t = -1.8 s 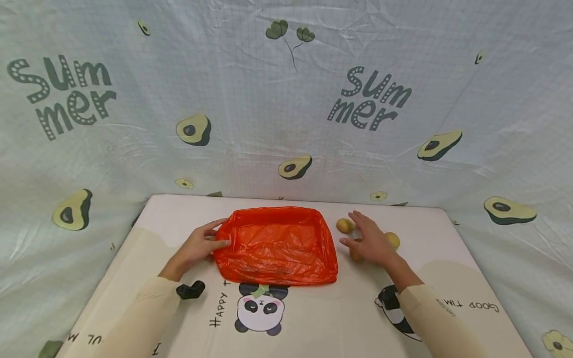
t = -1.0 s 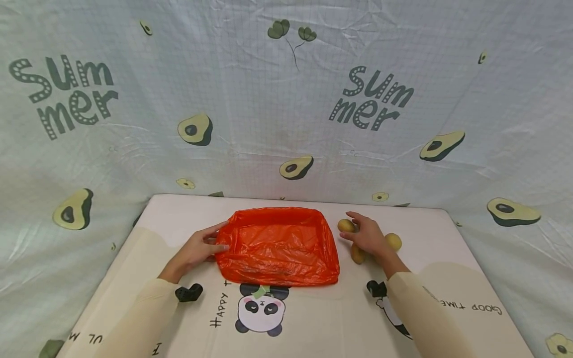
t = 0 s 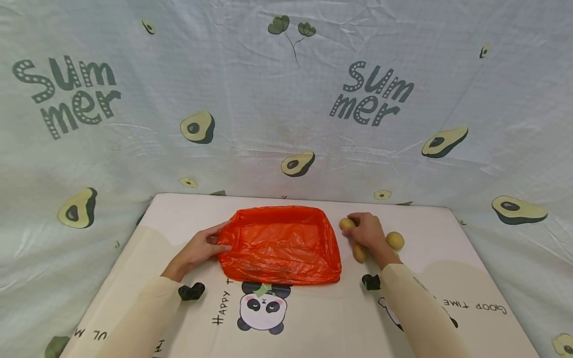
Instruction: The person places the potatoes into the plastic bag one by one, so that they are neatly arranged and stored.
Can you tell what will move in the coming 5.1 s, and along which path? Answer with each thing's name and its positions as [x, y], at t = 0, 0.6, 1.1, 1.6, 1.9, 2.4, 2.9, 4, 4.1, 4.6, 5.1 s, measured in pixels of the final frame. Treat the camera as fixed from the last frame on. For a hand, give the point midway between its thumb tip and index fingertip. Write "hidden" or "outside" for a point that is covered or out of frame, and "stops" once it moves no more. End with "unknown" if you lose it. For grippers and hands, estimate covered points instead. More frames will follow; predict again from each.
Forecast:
small yellow potato: [347, 225] [348, 227] [345, 227] [342, 223] [337, 222] [334, 221] [331, 221] [322, 221] [321, 221] [316, 223] [313, 223]
right hand: [342, 223] [342, 226] [339, 225] [336, 223] [333, 223] [329, 221] [325, 221] [316, 222] [316, 222] [312, 224] [307, 224]

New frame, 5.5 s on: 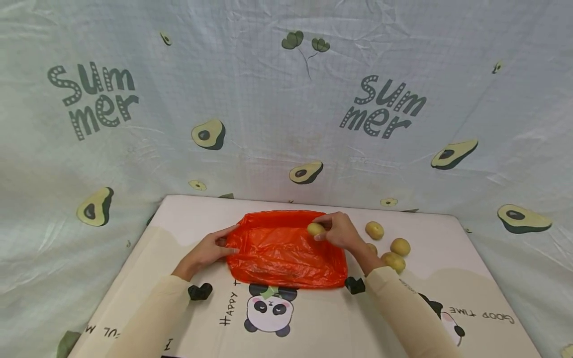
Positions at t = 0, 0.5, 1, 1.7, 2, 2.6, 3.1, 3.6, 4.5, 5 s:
small yellow potato: [315, 229] [312, 230] [306, 229] [300, 231] [297, 231] [293, 232] [290, 232] [287, 232] [280, 230] [276, 230]
right hand: [309, 230] [305, 230] [301, 230] [294, 231] [291, 232] [287, 232] [284, 232] [281, 232] [274, 231] [270, 231]

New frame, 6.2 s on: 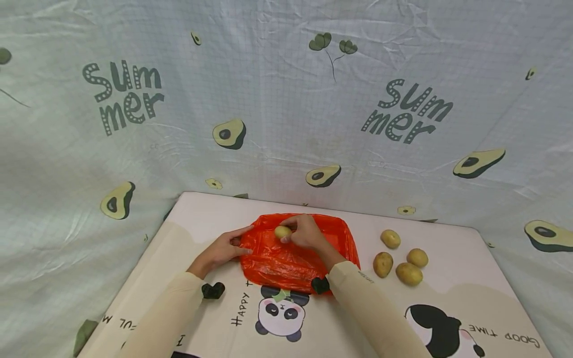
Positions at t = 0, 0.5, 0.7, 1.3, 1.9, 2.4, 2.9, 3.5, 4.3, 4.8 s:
small yellow potato: [283, 233] [279, 231] [277, 231] [274, 230] stops
right hand: [277, 233] [273, 231] [271, 231] stops

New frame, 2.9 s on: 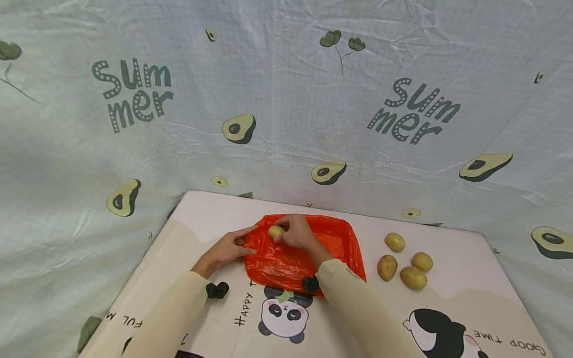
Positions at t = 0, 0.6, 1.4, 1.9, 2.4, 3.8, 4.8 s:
right hand: [270, 231] [270, 228] [269, 230] [273, 229] [283, 228] [301, 222] [319, 215]

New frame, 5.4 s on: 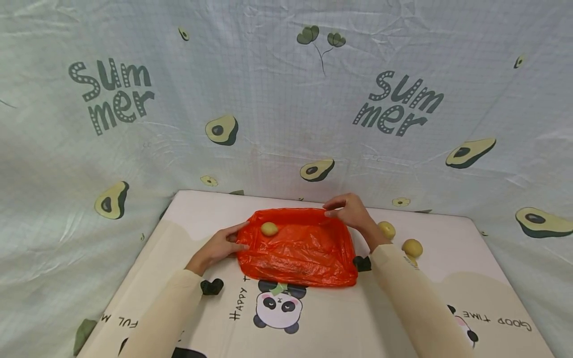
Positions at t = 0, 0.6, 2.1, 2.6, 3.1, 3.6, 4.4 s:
right hand: [322, 210] [329, 211] [352, 217] [359, 218] [368, 216] [376, 220] [378, 231]

